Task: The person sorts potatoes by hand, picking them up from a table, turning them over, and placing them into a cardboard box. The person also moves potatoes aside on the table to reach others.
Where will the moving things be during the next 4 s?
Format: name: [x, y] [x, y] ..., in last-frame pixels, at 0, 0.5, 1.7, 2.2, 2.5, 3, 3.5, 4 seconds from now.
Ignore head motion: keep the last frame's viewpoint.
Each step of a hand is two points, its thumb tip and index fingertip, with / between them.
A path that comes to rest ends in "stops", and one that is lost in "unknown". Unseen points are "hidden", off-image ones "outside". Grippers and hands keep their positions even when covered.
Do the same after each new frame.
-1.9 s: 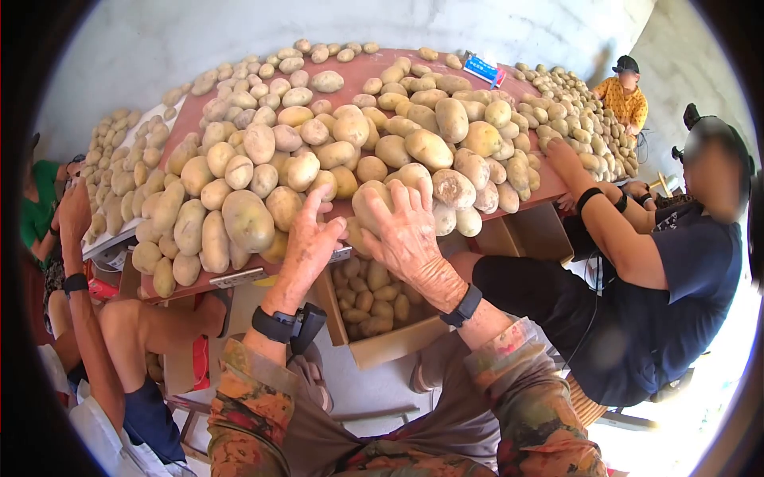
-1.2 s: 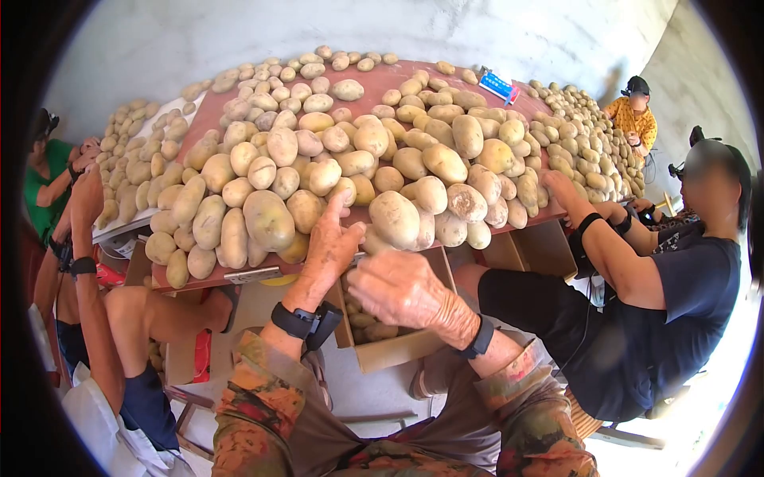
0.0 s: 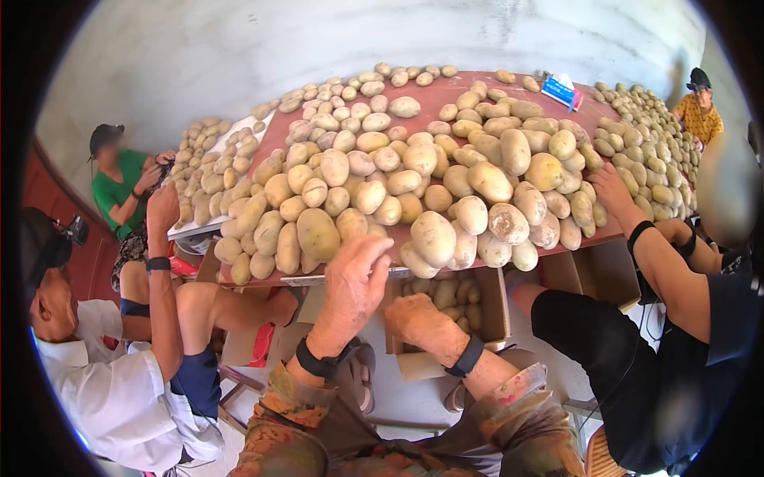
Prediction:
cream oval potato: [370, 197] [370, 197] [428, 170] [427, 159] [427, 159] [427, 159] [427, 159] hidden
smooth pale oblong potato: hidden hidden hidden hidden [409, 182] [409, 182] [407, 183] [427, 165]
left hand: [385, 262]/[389, 246] [392, 244]/[395, 211] [427, 189]/[435, 162] [436, 191]/[439, 179] [396, 216]/[402, 196] [394, 221]/[401, 201] [402, 199]/[410, 179] [432, 169]/[436, 157]

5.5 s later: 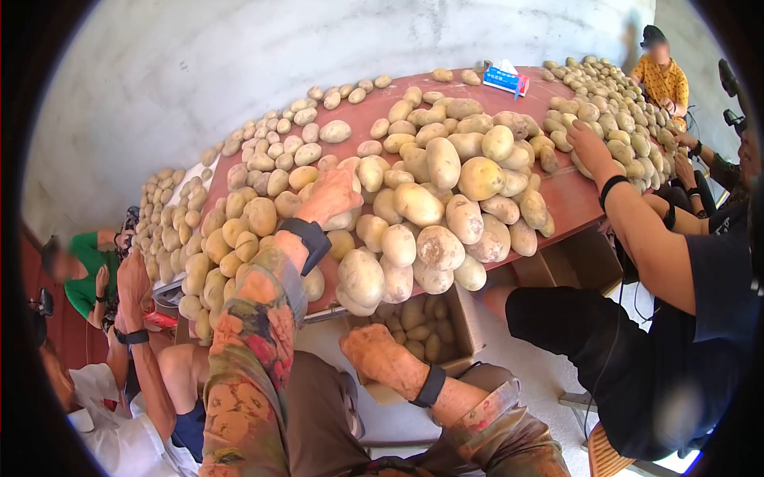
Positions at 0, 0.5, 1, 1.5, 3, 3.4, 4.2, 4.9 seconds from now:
smooth pale oblong potato: [370, 174] [370, 174] [370, 174] [370, 174] [370, 174] [370, 174] [361, 194] [367, 193]
rounded cream potato: hidden [337, 165] [374, 164] stops
left hand: [357, 201]/[349, 165] [346, 185]/[336, 156] [376, 191]/[374, 154] [378, 185]/[383, 152] [317, 194]/[325, 173] [327, 222]/[337, 203] [357, 197]/[351, 196] [367, 201]/[369, 170]

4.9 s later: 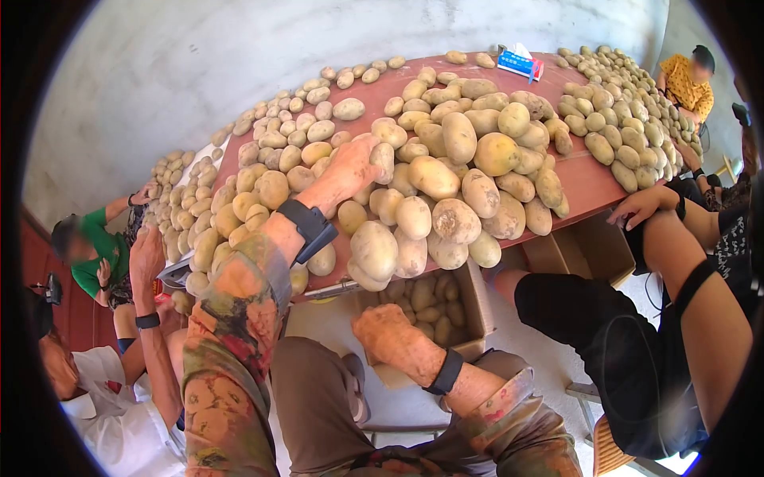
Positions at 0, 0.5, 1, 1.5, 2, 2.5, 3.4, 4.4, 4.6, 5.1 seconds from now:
left hand: [381, 173]/[383, 142] [387, 170]/[382, 149] [384, 177]/[382, 150] [341, 176]/[339, 164] [332, 166]/[334, 149] [327, 177]/[337, 165] [217, 209]/[228, 187] [143, 237]/[145, 218] [143, 239]/[144, 221] [132, 248]/[134, 231]
right hand: [375, 340]/[368, 332] [373, 339]/[368, 334] [373, 338]/[367, 333] [378, 339]/[367, 334] [380, 341]/[370, 333] [376, 335]/[375, 331] [357, 339]/[356, 338] [366, 339]/[371, 322] [363, 332]/[369, 309] [401, 400]/[417, 367]

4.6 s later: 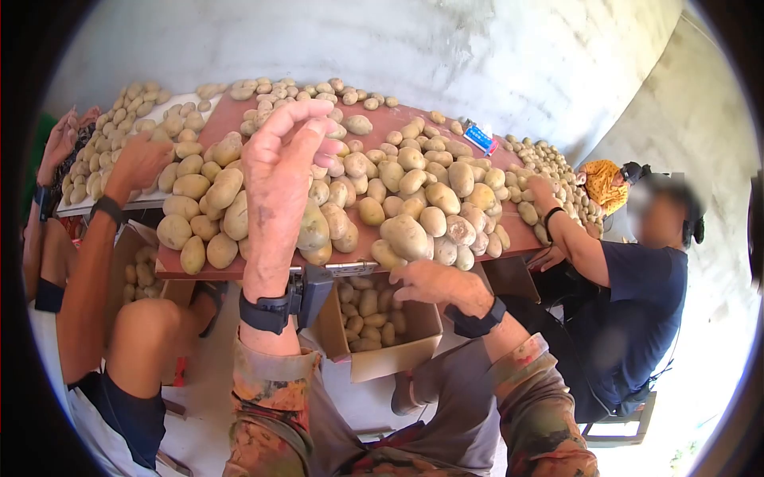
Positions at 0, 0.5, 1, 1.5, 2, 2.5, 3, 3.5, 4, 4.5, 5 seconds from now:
small tan potato: hidden hidden hidden hidden [354, 160] [348, 166] [382, 147] [439, 164] [433, 157] hidden hidden
left hand: [317, 122]/[329, 108] [284, 121]/[298, 105] [272, 129]/[287, 117] [276, 146]/[283, 136] [287, 157]/[294, 150] [293, 155]/[299, 149] [295, 158]/[300, 154] [293, 157]/[299, 153] [286, 154]/[292, 149] [285, 156]/[292, 149] [325, 176]/[329, 172]
right hand: [400, 299]/[397, 283] [479, 325]/[479, 304] [516, 233]/[509, 208] [424, 212]/[423, 196] [368, 168]/[371, 161] [346, 167]/[345, 166] [380, 151]/[379, 145] [444, 165]/[440, 158] [433, 155]/[432, 147] [322, 160]/[320, 146] [316, 166]/[311, 151]

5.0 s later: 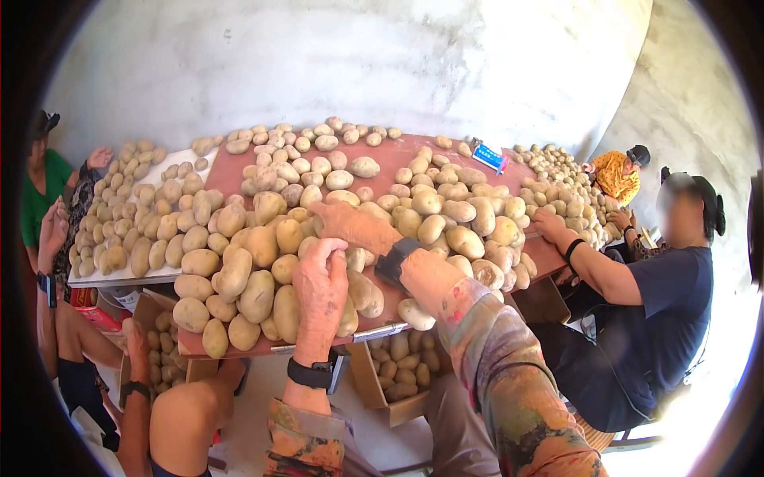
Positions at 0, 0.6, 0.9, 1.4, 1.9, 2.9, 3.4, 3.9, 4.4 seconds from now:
beige oval potato: [322, 223] [344, 220] [408, 176] [467, 208] [450, 210] [444, 214] [444, 214] hidden hidden
light brown potato: hidden hidden hidden hidden hidden hidden [336, 217] [391, 189] [401, 179]
left hand: [339, 252]/[342, 246] [342, 256]/[347, 249] [343, 256]/[347, 250] [340, 255]/[345, 249] [334, 250]/[337, 244] [314, 240]/[318, 233] [317, 242]/[320, 236] stops
right hand: [327, 231]/[318, 213] [350, 226]/[349, 215] [414, 187]/[419, 176] [466, 198]/[475, 200] [451, 208]/[458, 208] [382, 218]/[382, 200] [340, 231]/[333, 219] [391, 192]/[389, 181] [401, 183]/[398, 172]

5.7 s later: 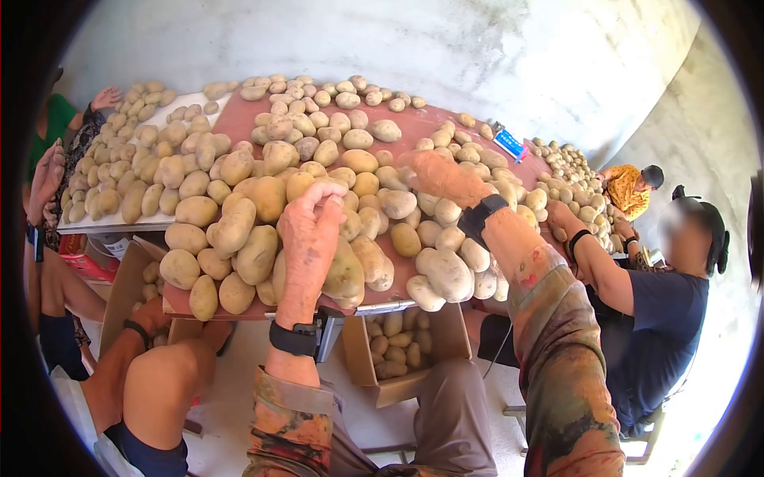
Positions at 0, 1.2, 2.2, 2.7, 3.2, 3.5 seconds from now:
right hand: [414, 185]/[403, 170] [470, 166]/[476, 140] [475, 181]/[484, 164] [474, 174]/[478, 162] [470, 168]/[471, 144] [456, 236]/[455, 208]

